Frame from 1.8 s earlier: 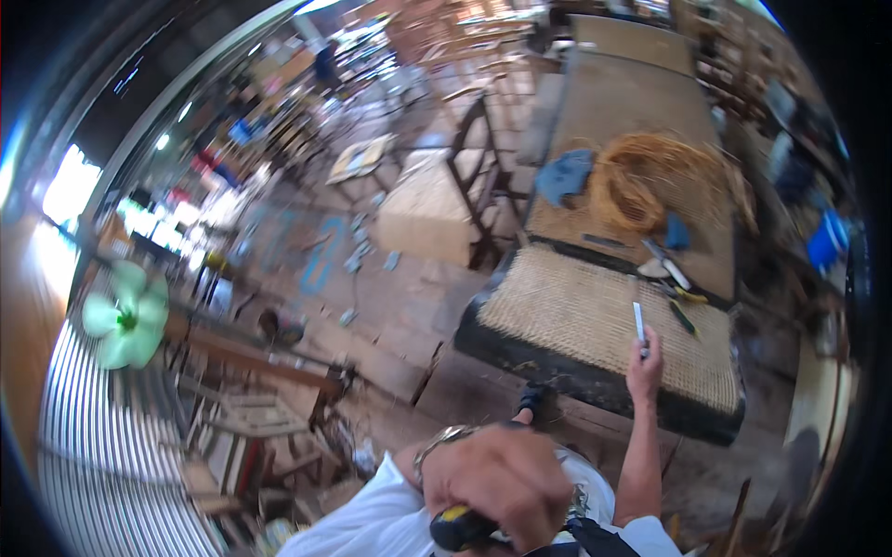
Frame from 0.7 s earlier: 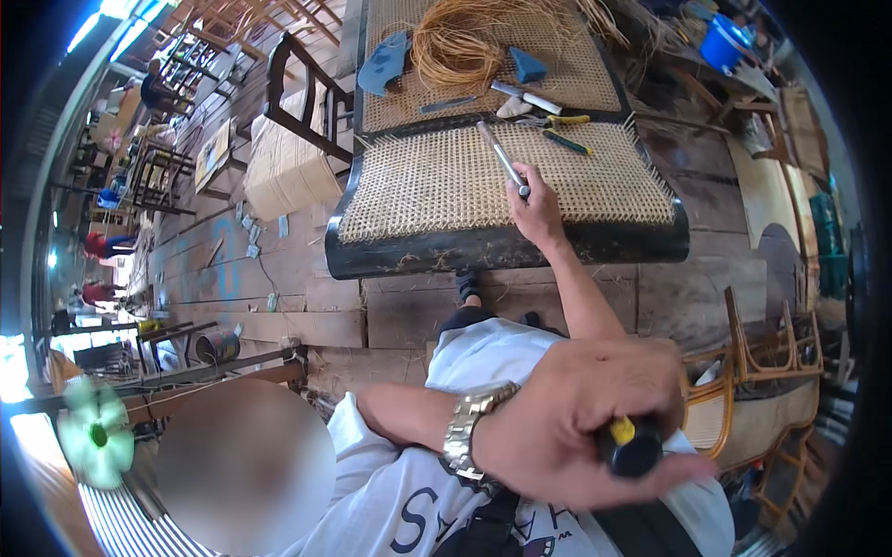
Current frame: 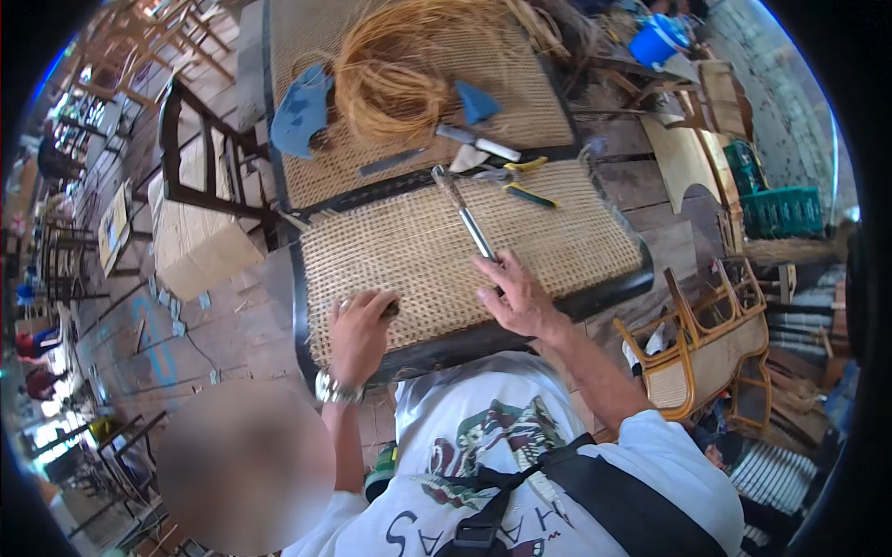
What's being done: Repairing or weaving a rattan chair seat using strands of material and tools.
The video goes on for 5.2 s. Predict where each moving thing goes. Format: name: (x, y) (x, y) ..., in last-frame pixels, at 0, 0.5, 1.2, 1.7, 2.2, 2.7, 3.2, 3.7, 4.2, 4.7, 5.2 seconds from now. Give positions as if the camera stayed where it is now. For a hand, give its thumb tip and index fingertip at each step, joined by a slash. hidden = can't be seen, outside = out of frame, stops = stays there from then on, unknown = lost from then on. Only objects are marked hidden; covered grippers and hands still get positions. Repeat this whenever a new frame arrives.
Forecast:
metal-handled hammer: (467, 219) (533, 137) (535, 122) stops
yellow and black screwdriver: (390, 309) (333, 193) (352, 202) stops
coiled bundle of rattan strands: (393, 77) (393, 77) (392, 75) (392, 106) (387, 134) (389, 146) (385, 154) stops
left hand: (387, 311)/(393, 297) (382, 191)/(386, 180) (436, 122)/(418, 120) (417, 157)/(417, 147) (393, 168)/(400, 169) (406, 179)/(405, 174) (413, 192)/(402, 180) (402, 194)/(399, 181) (409, 195)/(400, 188) (417, 198)/(406, 185) (419, 196)/(410, 184)
right hand: (484, 289)/(479, 256) (513, 180)/(522, 159) (533, 157)/(544, 140) (479, 123)/(477, 112) (413, 176)/(411, 173) (430, 185)/(429, 183) (427, 199)/(432, 199) (421, 201)/(422, 204) (425, 203)/(424, 196) (419, 181)/(424, 175) (426, 172)/(431, 171)

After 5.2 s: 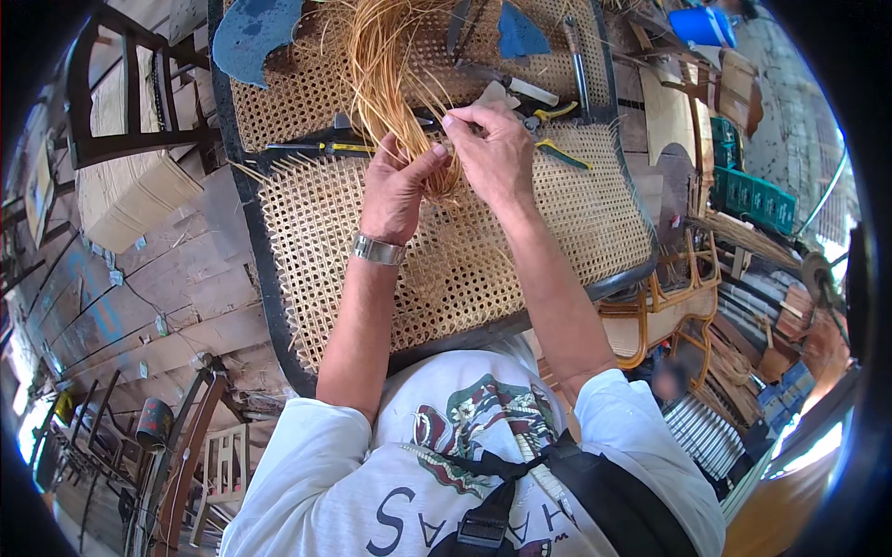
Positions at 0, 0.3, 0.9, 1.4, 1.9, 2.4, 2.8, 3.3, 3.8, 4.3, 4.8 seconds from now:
coiled bundle of rattan strands: (386, 84) (384, 82) (344, 24) (340, 10) (364, 3) stops
single long rattan strand: (435, 104) (454, 120) (505, 143) (605, 282) (528, 313) (521, 315) (514, 330) (474, 344) (452, 252) (449, 181) (543, 243)
left hand: (437, 150)/(418, 126) (428, 136)/(419, 132) (423, 56)/(396, 44) (403, 71)/(345, 31) (484, 312)/(480, 302) (317, 311)/(293, 313) (273, 345)/(259, 351) (238, 419)/(237, 428) (352, 368)/(360, 365) (458, 205)/(468, 203) (439, 127)/(447, 125)
right hand: (451, 119)/(456, 116) (479, 160)/(470, 155) (595, 253)/(588, 251) (563, 364)/(559, 363) (567, 323)/(565, 320) (630, 326)/(628, 324) (637, 332)/(635, 330) (651, 314)/(654, 311) (579, 166)/(573, 161) (515, 285)/(508, 283) (611, 336)/(608, 334)

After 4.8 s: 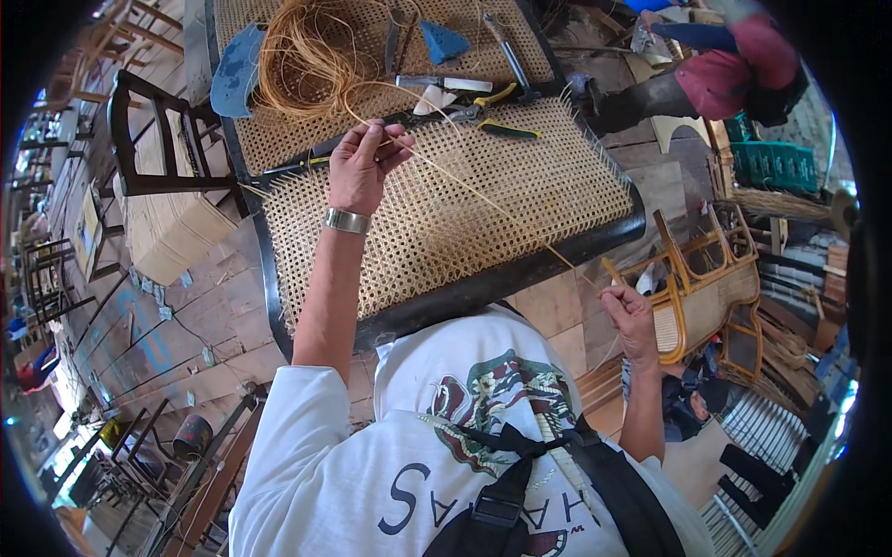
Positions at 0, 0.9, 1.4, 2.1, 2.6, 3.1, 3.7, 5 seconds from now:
single long rattan strand: (488, 203) (499, 239) (506, 257) (442, 244) (369, 285) (486, 212) (594, 176) (431, 186)
left hand: (371, 126)/(381, 125) (354, 153)/(354, 146) (320, 140)/(303, 122) (433, 238)/(447, 239) (331, 229)/(341, 230) (489, 212)/(497, 215) (564, 245)/(567, 249) (451, 196)/(456, 199)
right hand: (605, 299)/(601, 297) (618, 337)/(619, 337) (610, 340)/(610, 342) (454, 255)/(450, 256) (445, 222)/(440, 222) (484, 159)/(484, 168) (625, 157)/(637, 136) (487, 144)/(469, 106)

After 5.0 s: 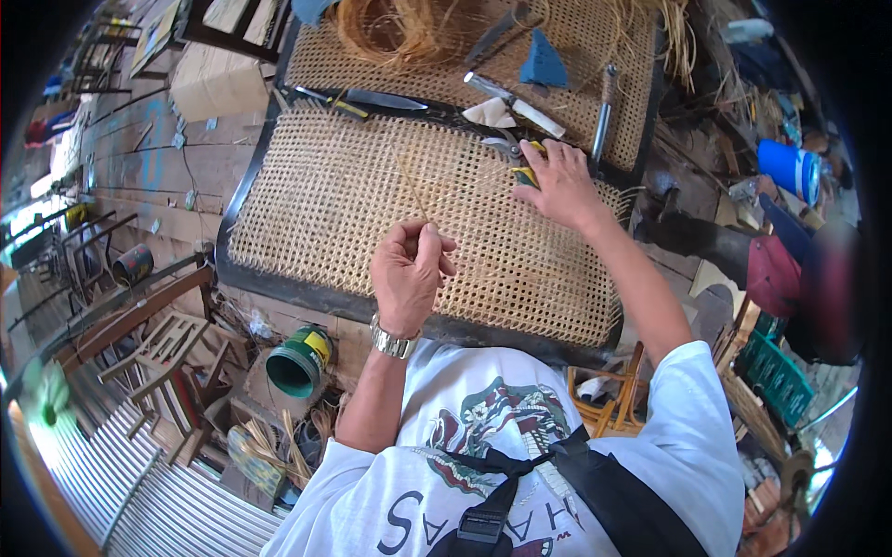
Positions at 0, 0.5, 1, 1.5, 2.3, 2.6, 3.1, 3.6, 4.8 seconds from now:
single long rattan strand: (418, 202) (404, 337) (292, 308) (364, 355) (494, 339) (496, 341) (664, 267) (654, 300) (695, 164)
yellow and green pruning shears: (519, 157) (483, 228) (329, 311) (447, 139) (459, 130) stops
left hand: (428, 224)/(434, 228) (337, 297)/(347, 295) (310, 331)/(320, 332) (290, 356)/(293, 351) (222, 185)/(235, 183) (188, 213)/(197, 205) (560, 242)/(554, 230) (641, 304)/(635, 303) (692, 97)/(684, 98)
right hand: (518, 188)/(529, 142) (487, 244)/(475, 216) (336, 319)/(325, 305) (429, 168)/(433, 120) (601, 408)/(600, 402) (617, 396)/(616, 393) (680, 325)/(688, 319) (670, 293)/(669, 290) (723, 171)/(722, 173)

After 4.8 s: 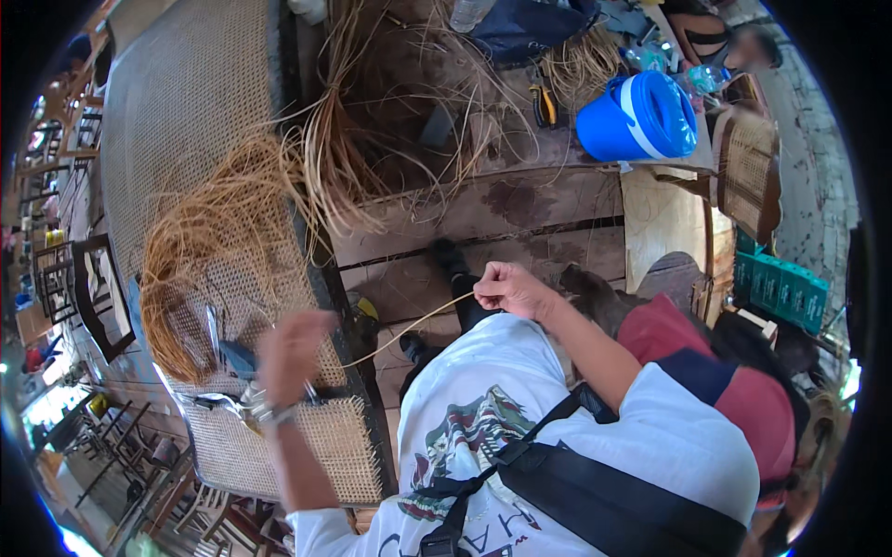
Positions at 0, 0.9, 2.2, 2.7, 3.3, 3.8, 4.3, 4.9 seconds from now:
single long rattan strand: (415, 324) (424, 267) (566, 278) (564, 272) (398, 217) (265, 330) (323, 348) (330, 358)
left hand: (312, 334)/(316, 327) (340, 258)/(337, 242) (319, 45)/(290, 32) (381, 178)/(378, 181) (404, 247)/(424, 244) (285, 452)/(283, 443) (346, 445)/(343, 441) (350, 377)/(349, 365)
right hand: (476, 286)/(482, 283) (515, 283)/(515, 282) (600, 322)/(602, 323) (585, 297)/(588, 301) (431, 268)/(425, 266) (401, 151)/(393, 134) (385, 133)/(390, 131) (469, 153)/(467, 155)

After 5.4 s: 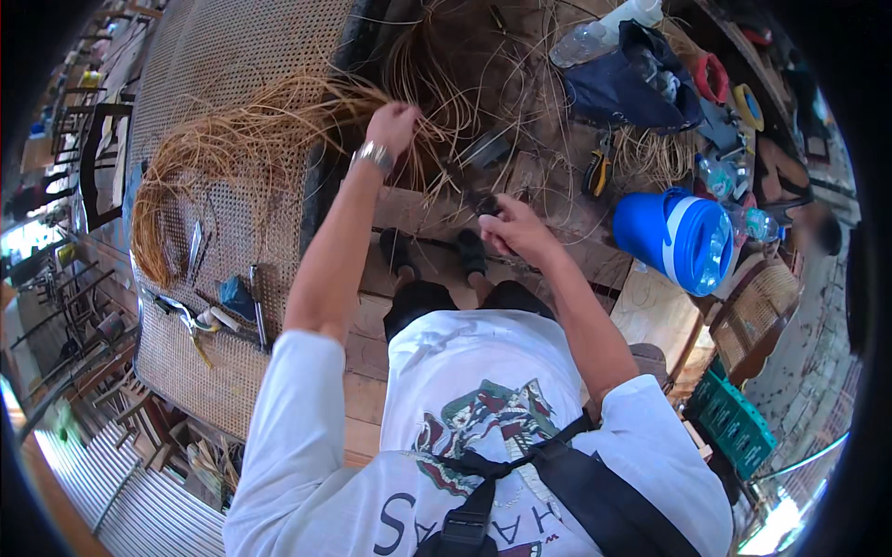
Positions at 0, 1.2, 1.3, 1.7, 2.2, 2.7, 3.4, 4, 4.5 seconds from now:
single long rattan strand: (425, 139) (402, 108) (398, 105) (360, 213) (365, 270) (379, 335) (359, 340) (357, 327) (353, 336)
black scissors: (489, 206) (578, 214) (578, 224) (477, 218) (384, 299) (372, 367) (351, 373) (351, 360) (351, 381)
left hand: (421, 110)/(416, 115) (412, 137)/(400, 130) (410, 140)/(397, 135) (366, 252)/(367, 251) (384, 309)/(384, 301) (360, 375)/(365, 364) (370, 379)/(374, 372) (386, 378)/(393, 371) (374, 384)/(381, 382)
right hand: (484, 215)/(487, 213) (580, 241)/(576, 241) (584, 248)/(578, 257) (488, 240)/(501, 238) (410, 301)/(418, 302) (371, 372)/(380, 370) (367, 368)/(377, 368) (374, 368)/(380, 352) (366, 374)/(379, 374)

